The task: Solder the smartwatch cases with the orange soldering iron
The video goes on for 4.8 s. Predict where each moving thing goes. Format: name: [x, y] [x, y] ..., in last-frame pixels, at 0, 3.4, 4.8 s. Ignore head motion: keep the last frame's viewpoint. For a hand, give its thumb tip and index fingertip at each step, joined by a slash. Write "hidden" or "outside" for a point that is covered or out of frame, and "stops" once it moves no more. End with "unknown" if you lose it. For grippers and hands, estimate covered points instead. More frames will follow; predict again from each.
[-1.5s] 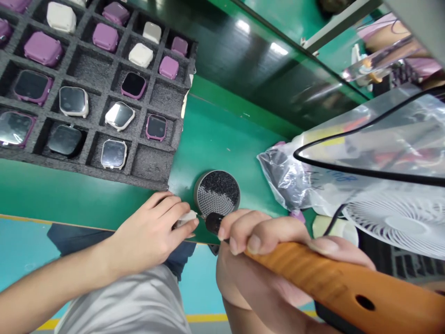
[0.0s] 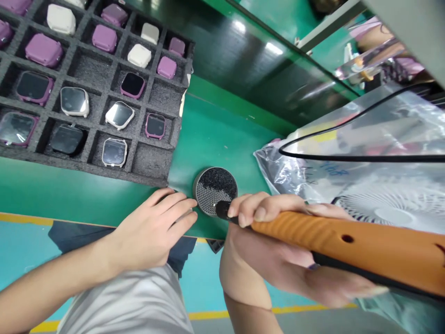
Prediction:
orange soldering iron (electric driver): [344, 246] [400, 274] [354, 266]
white smartwatch case: [185, 213] [91, 70] [91, 70]
purple smartwatch case: [44, 50] [147, 158] [184, 213]
left hand: [177, 228]/[195, 216] [135, 169]/[152, 141] [181, 221]/[192, 213]
right hand: [400, 289]/[314, 213] [421, 325]/[340, 232] [395, 306]/[319, 234]

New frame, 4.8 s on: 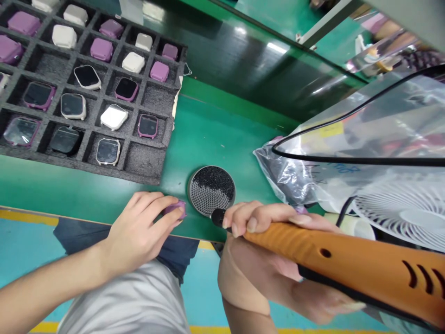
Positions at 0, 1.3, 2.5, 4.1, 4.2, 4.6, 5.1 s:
orange soldering iron (electric driver): [337, 259] [278, 260] [312, 252] [267, 250] [267, 250] [266, 254] [259, 250]
left hand: [173, 218]/[184, 210] [179, 226]/[188, 217] [178, 227]/[189, 216] [184, 219]/[185, 211] [185, 216]/[185, 209] [182, 213]/[184, 213] [183, 213]/[184, 214]
right hand: [382, 303]/[301, 225] [297, 271]/[285, 236] [433, 332]/[292, 219] [279, 260]/[276, 233] unknown

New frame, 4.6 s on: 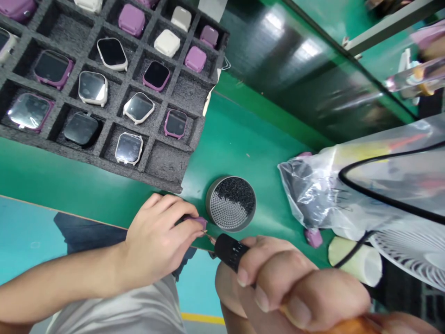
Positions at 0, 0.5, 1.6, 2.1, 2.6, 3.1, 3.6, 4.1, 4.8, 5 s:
orange soldering iron (electric driver): [337, 323] [336, 322] [317, 300] [330, 311] [411, 329] [390, 321] [358, 310] [336, 304] [418, 317] [406, 308]
left hand: [202, 227]/[203, 226] [203, 227]/[202, 227] [194, 233]/[205, 229] [194, 232]/[204, 228] [183, 234]/[206, 230] [197, 241]/[207, 230] [196, 240]/[208, 229] [196, 239]/[204, 229] [189, 241]/[206, 227] [197, 239]/[206, 226]
right hand: outside/[303, 330] [358, 323]/[293, 325] outside/[301, 297] outside/[331, 278] unknown

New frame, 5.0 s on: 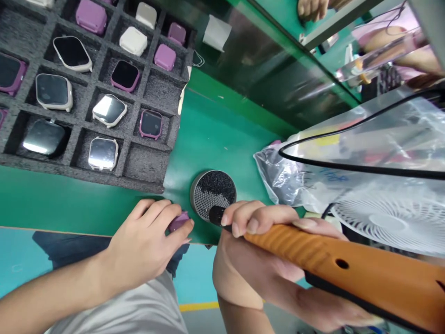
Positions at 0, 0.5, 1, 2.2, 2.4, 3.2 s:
orange soldering iron (electric driver): [341, 266] [330, 290] [305, 278] [339, 283] [336, 284] [308, 286]
right hand: [394, 325]/[305, 228] [366, 314]/[330, 263] [312, 290]/[291, 248] [389, 331]/[310, 245] [387, 332]/[309, 250] [337, 293]/[312, 263]

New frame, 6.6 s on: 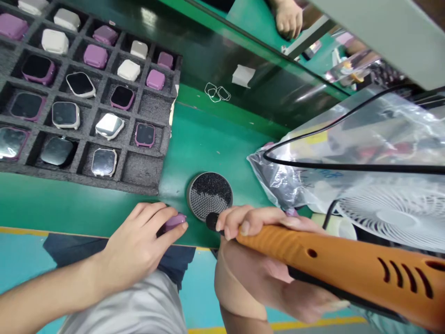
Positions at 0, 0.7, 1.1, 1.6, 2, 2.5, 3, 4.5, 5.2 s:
orange soldering iron (electric driver): [334, 263] [299, 276] [273, 261] [272, 265] [263, 261] [297, 266] [303, 252] [256, 248] [252, 247]
left hand: [170, 232]/[186, 225] [179, 237]/[190, 225] [180, 236]/[190, 224] [180, 236]/[189, 224] [180, 235]/[188, 223] [171, 238]/[190, 221] [174, 239]/[189, 225] [179, 237]/[189, 225] [180, 235]/[188, 225]
right hand: [365, 306]/[287, 225] [320, 281]/[296, 247] [307, 278]/[273, 236] [286, 283]/[259, 257] [272, 280]/[237, 253] [345, 297]/[293, 236] [354, 282]/[281, 225] [275, 272]/[254, 231] [261, 259]/[228, 241]

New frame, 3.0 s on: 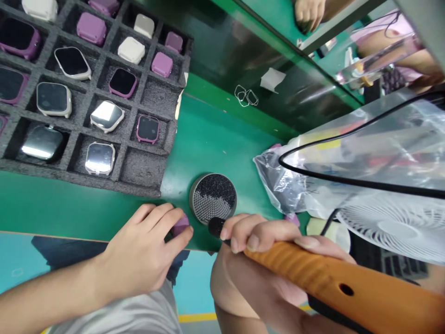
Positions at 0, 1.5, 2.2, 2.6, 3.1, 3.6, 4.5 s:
orange soldering iron (electric driver): [337, 284] [281, 276] [268, 266] [314, 280] [339, 262] [323, 289] [285, 278]
left hand: [174, 242]/[190, 229] [180, 241]/[190, 228] [181, 240]/[189, 228] [175, 242]/[191, 221] [177, 236]/[191, 223] [175, 237]/[191, 224] [178, 233]/[190, 224]
right hand: [404, 329]/[311, 248] [304, 306]/[280, 257] [279, 282]/[239, 256] unknown

